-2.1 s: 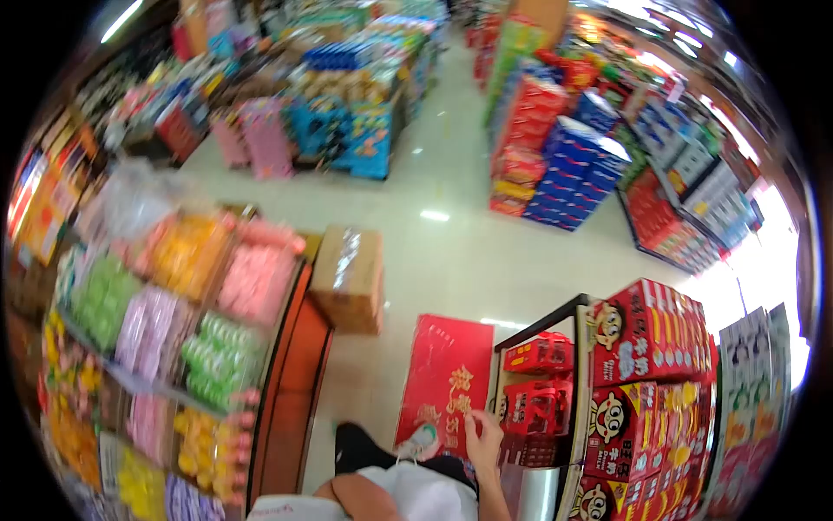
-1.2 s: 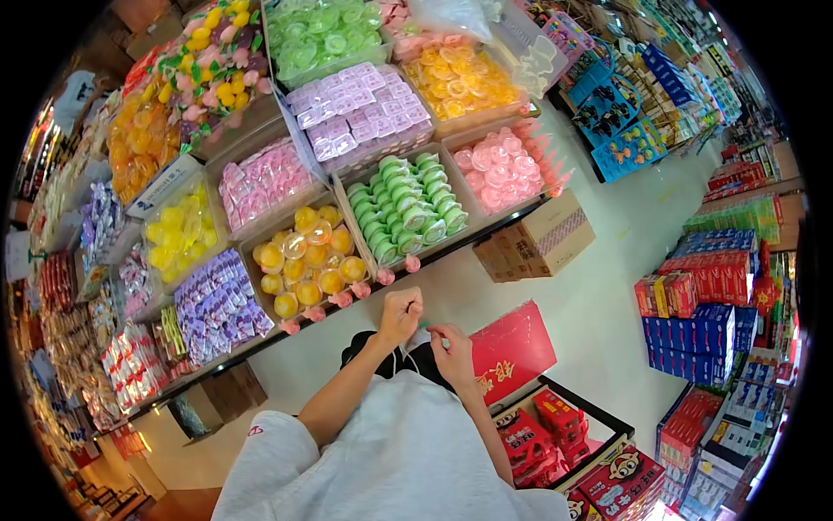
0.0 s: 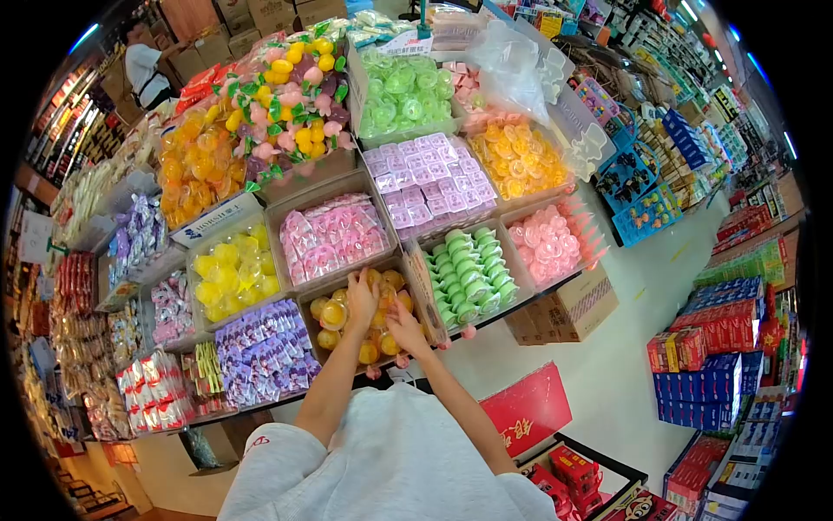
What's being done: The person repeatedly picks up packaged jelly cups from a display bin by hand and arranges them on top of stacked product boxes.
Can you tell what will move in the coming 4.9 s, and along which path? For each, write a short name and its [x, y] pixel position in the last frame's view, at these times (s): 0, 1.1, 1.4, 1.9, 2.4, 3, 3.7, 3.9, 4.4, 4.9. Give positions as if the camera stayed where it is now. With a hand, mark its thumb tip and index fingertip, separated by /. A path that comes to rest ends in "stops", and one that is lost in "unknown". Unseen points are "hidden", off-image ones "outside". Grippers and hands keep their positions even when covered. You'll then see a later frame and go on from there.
orange fruit jelly cup: [383, 300] [423, 360] [471, 402] [544, 439] [573, 469] [589, 502] outside outside outside outside
left hand: [376, 284]/[364, 266] [428, 341]/[433, 347] [480, 376]/[470, 389] [554, 428]/[547, 426] [581, 459]/[565, 463] [595, 497]/[577, 500] outside outside outside outside
right hand: [386, 319]/[394, 294] [427, 372]/[441, 359] [465, 410]/[487, 388] [538, 442]/[546, 428] [576, 480]/[582, 465] outside/[591, 501] outside outside outside outside

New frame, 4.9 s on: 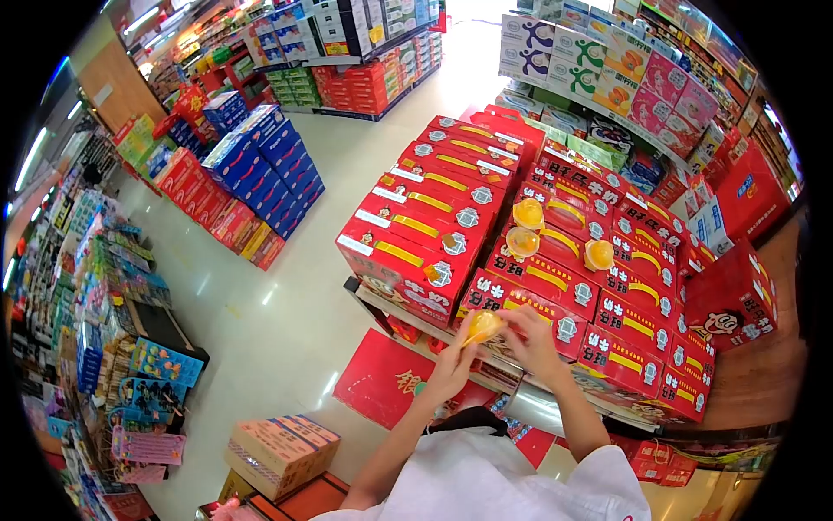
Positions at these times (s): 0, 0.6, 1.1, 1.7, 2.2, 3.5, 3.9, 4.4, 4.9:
orange fruit jelly cup: [483, 326] [557, 259] [558, 248] [562, 252] [560, 256] [560, 258] [561, 262] [545, 259] [545, 259]
left hand: [474, 345]/[468, 311] [551, 295]/[535, 256] [553, 291]/[549, 263] [555, 295]/[554, 263] [555, 295]/[554, 265] [553, 297]/[547, 257] [551, 301]/[537, 267] [496, 415]/[485, 397] [434, 459]/[427, 448]
right hand: [502, 330]/[501, 312] [570, 258]/[569, 254] [563, 259]/[567, 246] [561, 258]/[571, 246] [565, 255]/[568, 257] [569, 252]/[571, 266] [570, 256]/[571, 266] [576, 262]/[574, 277] [432, 464]/[430, 470]

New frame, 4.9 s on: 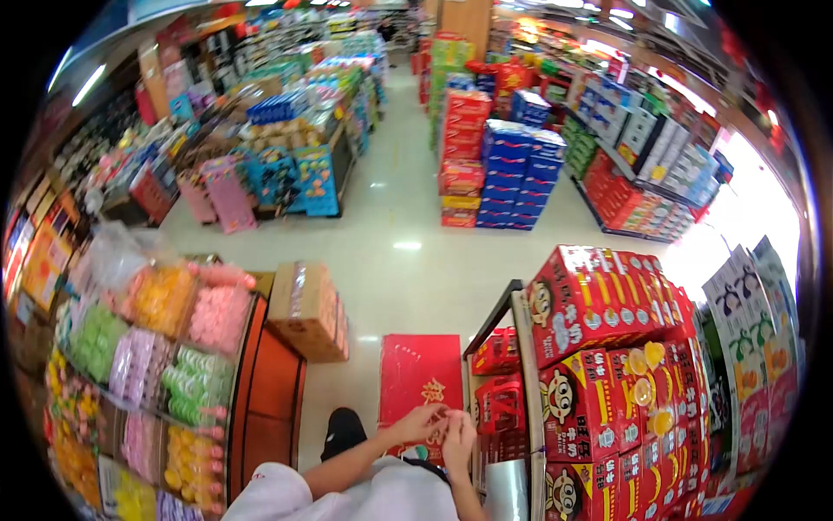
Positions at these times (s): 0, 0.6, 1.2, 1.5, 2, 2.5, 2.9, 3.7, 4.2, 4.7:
orange fruit jelly cup: hidden hidden hidden hidden hidden [179, 443] [159, 438] [207, 416] [238, 415] [295, 421]
left hand: [444, 422]/[449, 411] [336, 426]/[334, 408] [222, 423]/[219, 411] [173, 431]/[170, 430] [187, 444]/[170, 437] [187, 448]/[171, 435] [163, 447]/[157, 426] [202, 435]/[205, 405] [231, 430]/[239, 402] [287, 437]/[299, 409]
right hand: [458, 413]/[447, 417] [325, 419]/[322, 419] [226, 431]/[222, 421] [187, 447]/[180, 438] [179, 457]/[174, 446] [187, 450]/[182, 436] [167, 449]/[162, 428] [205, 426]/[216, 393] [235, 426]/[252, 396] [285, 428]/[304, 402]

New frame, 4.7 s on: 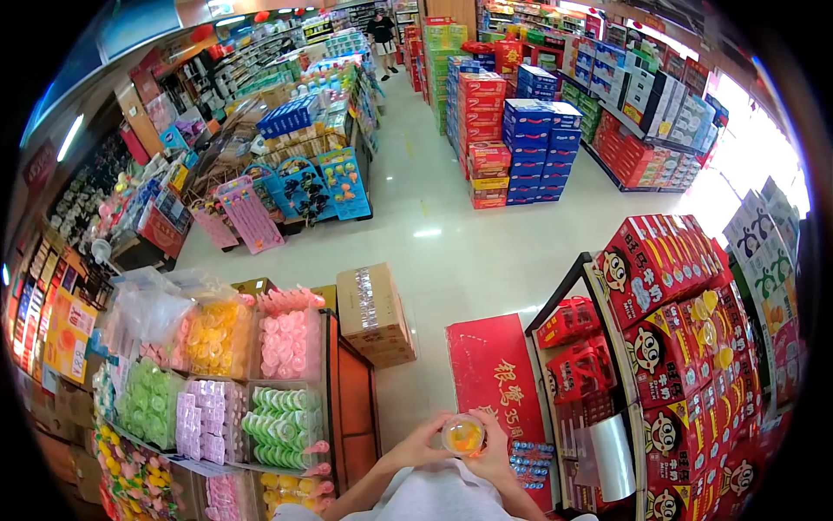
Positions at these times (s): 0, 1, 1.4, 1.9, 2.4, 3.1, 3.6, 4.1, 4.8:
orange fruit jelly cup: [463, 435] [594, 394] [612, 388] [635, 374] [700, 343] [707, 306] [725, 316] [708, 306] [705, 305]
left hand: [458, 454]/[462, 422] [582, 413]/[593, 384] [601, 404]/[611, 379] [623, 390]/[630, 371] [690, 343]/[694, 325] [694, 317]/[699, 294] stops
right hand: [452, 446]/[471, 414] [582, 406]/[606, 374] [598, 399]/[630, 371] [622, 384]/[651, 366] [685, 348]/[710, 344] [699, 312]/[713, 306] [720, 317]/[727, 318] [701, 312]/[713, 306] [696, 314]/[712, 305]

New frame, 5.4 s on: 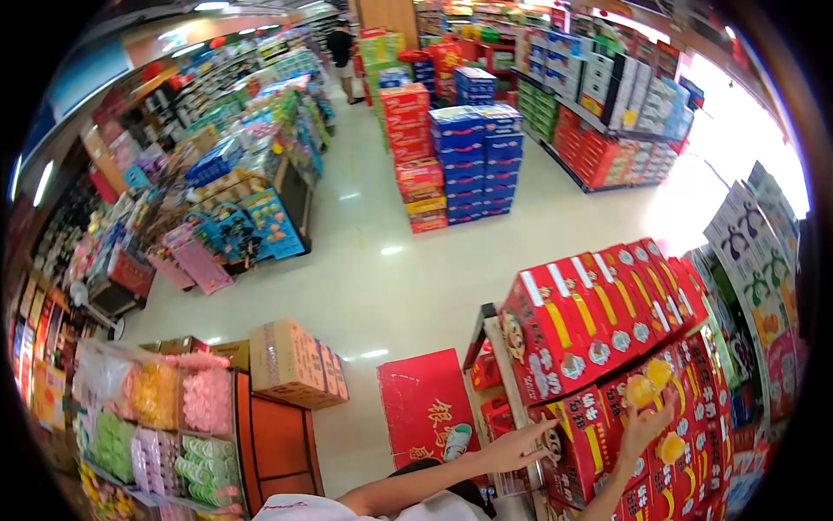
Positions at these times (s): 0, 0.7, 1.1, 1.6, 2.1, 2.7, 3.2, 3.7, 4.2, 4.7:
orange fruit jelly cup: hidden hidden hidden hidden hidden hidden outside outside [167, 512] [183, 505]
left hand: [544, 451]/[551, 414] [380, 486]/[374, 472] [342, 499]/[338, 488] [240, 509]/[234, 504] outside outside outside outside/[158, 520] outside/[158, 503] [196, 520]/[175, 493]
right hand: [634, 401]/[673, 389] [385, 488]/[386, 476] [334, 495]/[332, 492] [256, 508]/[254, 507] outside outside outside outside/[155, 514] outside/[161, 500] [193, 518]/[179, 492]

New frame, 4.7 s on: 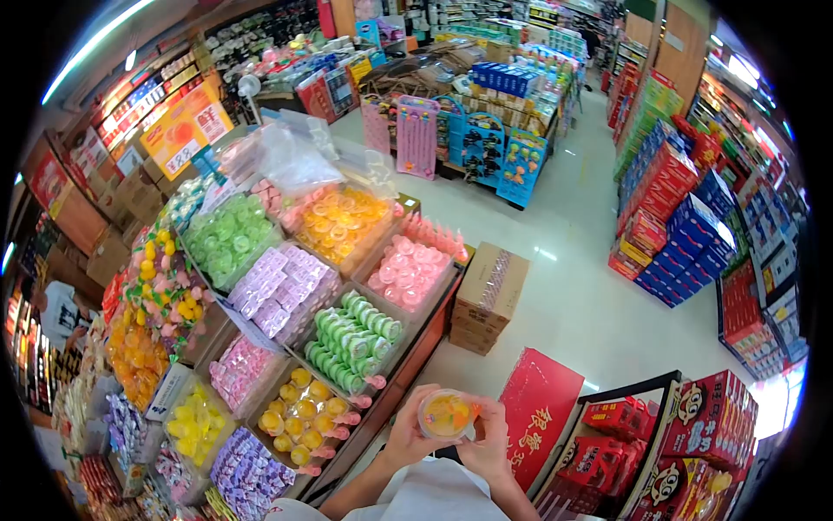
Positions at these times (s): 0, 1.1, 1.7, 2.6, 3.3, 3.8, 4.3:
orange fruit jelly cup: [446, 414] [600, 443] [646, 466] [688, 501] [702, 517] [701, 517] [708, 510]
left hand: [460, 443]/[445, 393] [588, 467]/[604, 432] [634, 483]/[654, 452] [684, 507]/[698, 496] [699, 514]/[708, 510] [691, 519]/[708, 501] [695, 517]/[711, 503]
right hand: [441, 435]/[469, 398] [597, 453]/[627, 431] [637, 473]/[661, 462] [677, 500]/[687, 507] [692, 517]/outside [695, 517]/outside [704, 508]/[709, 517]

